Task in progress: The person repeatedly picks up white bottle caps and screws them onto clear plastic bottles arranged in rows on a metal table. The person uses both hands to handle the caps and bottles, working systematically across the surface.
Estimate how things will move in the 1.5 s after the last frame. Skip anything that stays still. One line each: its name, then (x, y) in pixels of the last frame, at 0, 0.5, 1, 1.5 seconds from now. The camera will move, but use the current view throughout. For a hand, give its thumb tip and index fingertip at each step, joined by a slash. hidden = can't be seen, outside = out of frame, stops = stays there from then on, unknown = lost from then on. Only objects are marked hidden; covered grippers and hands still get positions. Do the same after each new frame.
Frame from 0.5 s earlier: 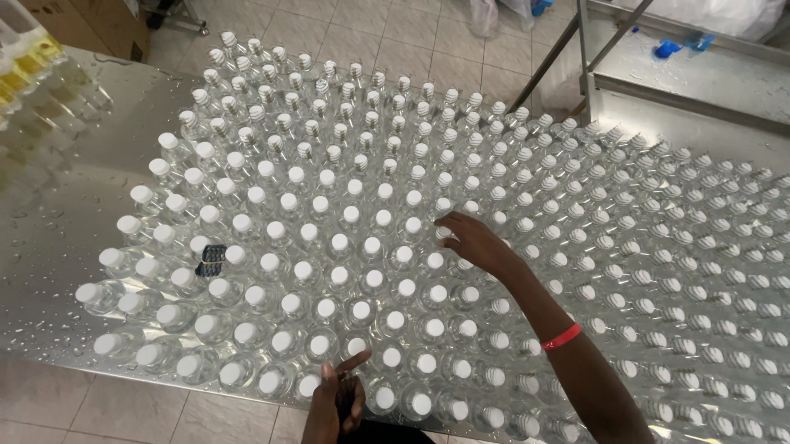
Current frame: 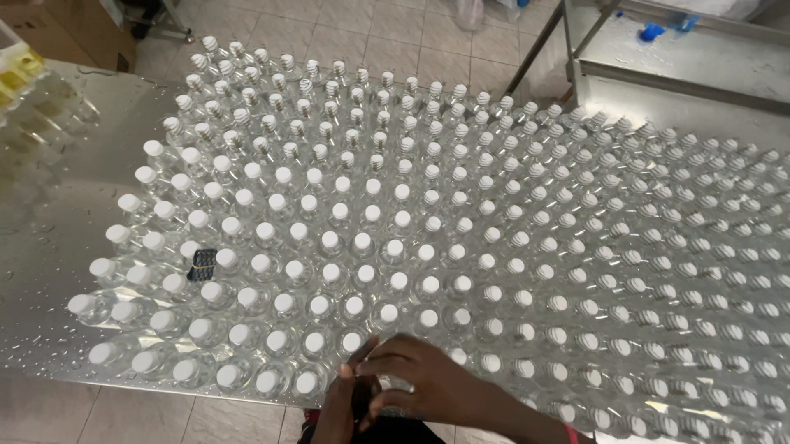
white bottle cap: hidden hidden (371, 341) (436, 241)
left hand: (342, 368)/(376, 338) (326, 384)/(369, 367) (270, 386)/(325, 378) (262, 369)/(320, 357)
right hand: (372, 406)/(361, 371) (341, 409)/(333, 396) (369, 352)/(368, 339) (435, 241)/(436, 233)

